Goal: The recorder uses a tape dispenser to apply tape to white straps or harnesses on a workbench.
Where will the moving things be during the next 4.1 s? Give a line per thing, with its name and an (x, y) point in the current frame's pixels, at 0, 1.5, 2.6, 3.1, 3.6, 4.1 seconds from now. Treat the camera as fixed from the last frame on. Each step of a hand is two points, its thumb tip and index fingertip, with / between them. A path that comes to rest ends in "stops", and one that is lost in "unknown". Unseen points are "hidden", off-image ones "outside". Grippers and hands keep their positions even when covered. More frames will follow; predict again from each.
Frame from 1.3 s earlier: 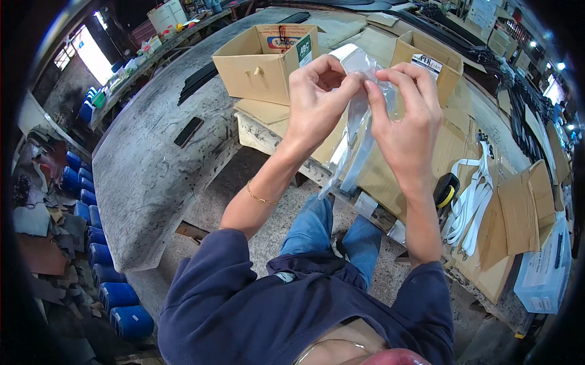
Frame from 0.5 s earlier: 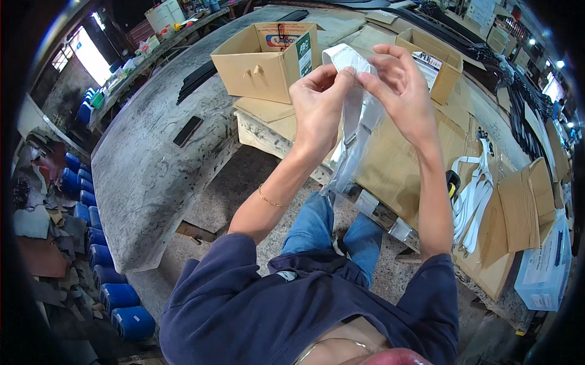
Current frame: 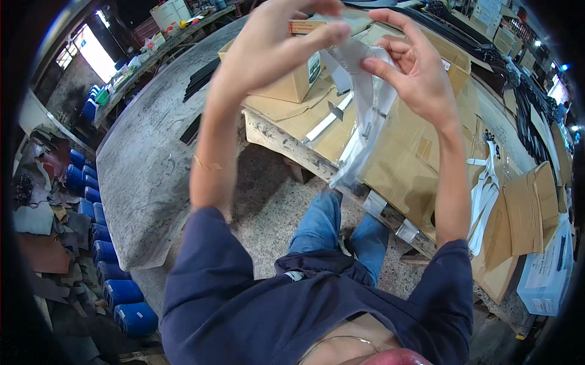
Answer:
white Y-shaped suspenders in clear plastic sleeves: (367, 100) (327, 217) (336, 213) (337, 208) (337, 208) (349, 209)
left hand: (338, 21)/(318, 2) (308, 224)/(309, 228) (326, 219)/(324, 224) (338, 219)/(336, 223) (338, 220)/(335, 220) (346, 217)/(343, 216)
right hand: (366, 62)/(370, 21) (450, 217)/(447, 219) (420, 231)/(430, 220) (343, 213)/(345, 210) (346, 211)/(345, 209) (351, 206)/(348, 191)

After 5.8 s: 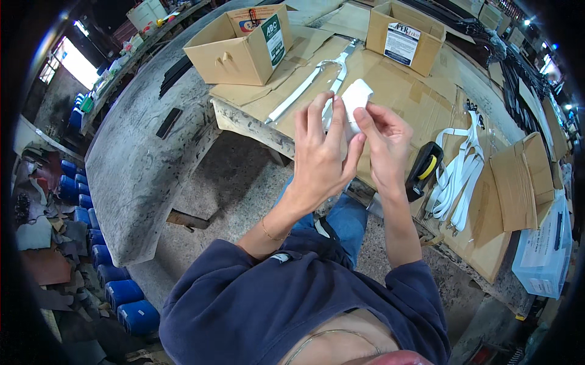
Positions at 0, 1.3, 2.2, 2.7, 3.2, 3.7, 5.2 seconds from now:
white Y-shaped suspenders in clear plastic sleeves: (353, 108) (347, 105) (383, 101) (373, 111) (379, 113) (378, 118) (387, 137)
gray and white card tag: hidden (272, 35) (388, 56) (399, 61) (399, 61) (399, 61) hidden
left hand: (352, 134)/(344, 102) (349, 76)/(367, 70) (352, 114)/(354, 117) (355, 124)/(353, 112) (354, 119)/(356, 103) (390, 95)/(385, 97) (393, 134)/(400, 119)
right hand: (360, 113)/(356, 110) outside (417, 57)/(413, 62) (383, 109)/(387, 113) (403, 75)/(407, 76) (391, 107)/(390, 119) (381, 221)/(384, 214)

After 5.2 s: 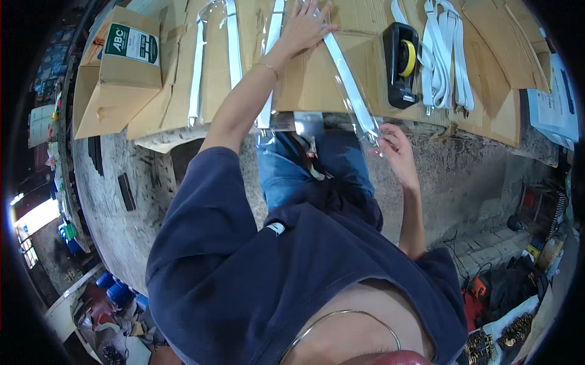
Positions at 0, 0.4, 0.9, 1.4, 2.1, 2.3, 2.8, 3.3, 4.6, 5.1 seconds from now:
white Y-shaped suspenders in clear plastic sleeves: (329, 41) (335, 66) (332, 66) (332, 62) (329, 60) (332, 57) (334, 64) (334, 62) (331, 56) (331, 49)
left hand: (333, 32)/(330, 10) (350, 143)/(365, 132) (354, 144)/(353, 136) (350, 135)/(342, 127) (342, 121)/(349, 112) (343, 121)/(351, 111) (343, 121)/(351, 112) (343, 123)/(352, 111) (348, 126)/(354, 111) (351, 126)/(355, 110)
right hand: (378, 141)/(378, 129) (371, 146)/(368, 135) (364, 144)/(363, 136) (363, 119)/(361, 120) (401, 102)/(404, 100) (405, 84)/(404, 89) (407, 82)/(406, 80) (409, 100)/(414, 93) (354, 89)/(352, 89) (353, 86)/(353, 87)

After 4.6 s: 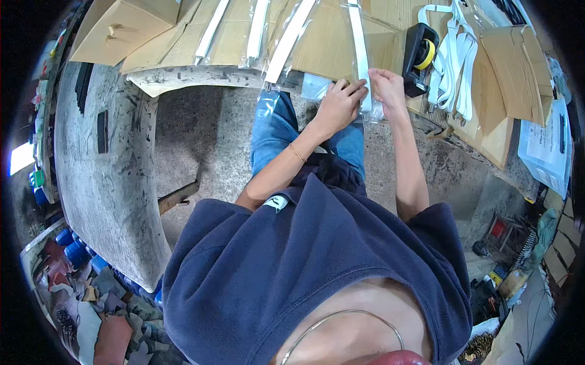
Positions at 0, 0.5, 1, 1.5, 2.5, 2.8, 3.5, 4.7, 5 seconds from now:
white Y-shaped suspenders in clear plastic sleeves: (357, 36) (358, 31) (357, 30) (356, 21) (307, 15) (307, 19) (304, 20) (304, 31) (310, 25)
left hand: (355, 103)/(365, 90) (358, 104)/(366, 90) (360, 102)/(366, 91) (357, 108)/(364, 90) (274, 84)/(275, 88) (252, 118)/(252, 99) (265, 66)/(261, 64) (261, 94)/(264, 92) (283, 71)/(284, 64)
right hand: (369, 71)/(366, 72) (368, 71)/(366, 72) (363, 73)/(374, 67) (363, 68)/(376, 63) (281, 80)/(279, 83) (287, 83)/(285, 83) (290, 62)/(293, 66) (279, 92)/(277, 95) (283, 91)/(282, 97)

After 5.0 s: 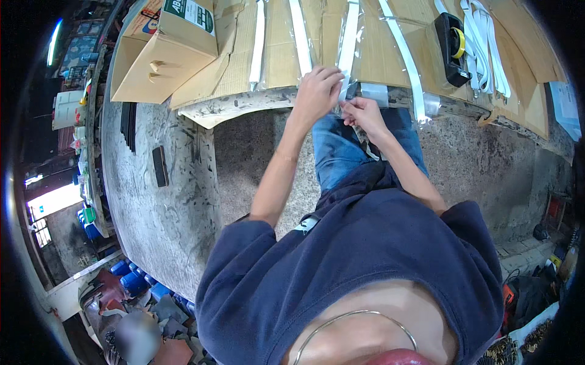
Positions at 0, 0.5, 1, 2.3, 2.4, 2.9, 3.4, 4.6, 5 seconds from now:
white Y-shaped suspenders in clear plastic sleeves: (350, 36) (350, 27) (359, 23) (351, 33) (351, 33) (353, 30) (353, 30) (361, 15) outside
left hand: (338, 84)/(338, 77) (340, 87)/(343, 74) (340, 88)/(345, 76) (341, 89)/(346, 77) (342, 88)/(347, 76) (345, 88)/(350, 76) (345, 88)/(351, 76) (343, 98)/(344, 82) (357, 84)/(358, 68)
right hand: (342, 103)/(342, 109) (459, 77)/(459, 79) (465, 67)/(463, 72) (446, 91)/(449, 81) (426, 82)/(428, 78) (353, 62)/(354, 64) (349, 64)/(350, 66) outside outside

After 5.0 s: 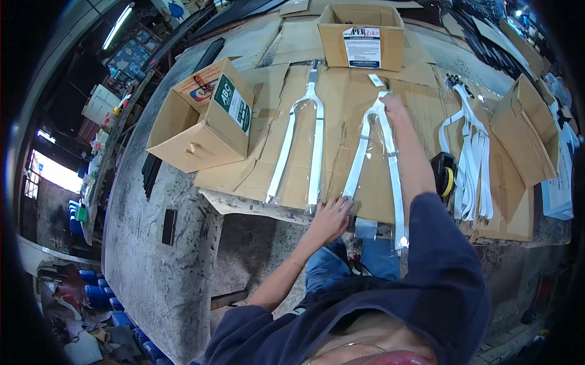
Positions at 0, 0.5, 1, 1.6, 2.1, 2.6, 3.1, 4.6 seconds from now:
white Y-shaped suspenders in clear plastic sleeves: (376, 132) (322, 165) (243, 284) (304, 274) (313, 236) (299, 249) (299, 235) (352, 265)
gray and white card tag: (376, 80) (374, 94) (349, 201) (234, 196) (302, 190) (325, 74) (330, 116) (368, 248)
left hand: (338, 219)/(340, 205) (239, 111)/(257, 76) (184, 144)/(200, 127) (243, 159)/(264, 155) (300, 155)/(294, 141) (308, 178)/(299, 184) (277, 163)/(274, 147) (360, 223)/(356, 211)
right hand: (366, 100)/(367, 101) (307, 88)/(273, 75) (184, 253)/(88, 267) (368, 214)/(340, 163) (330, 183)/(297, 171) (344, 71)/(348, 81) (340, 121)/(334, 117) (378, 228)/(366, 214)

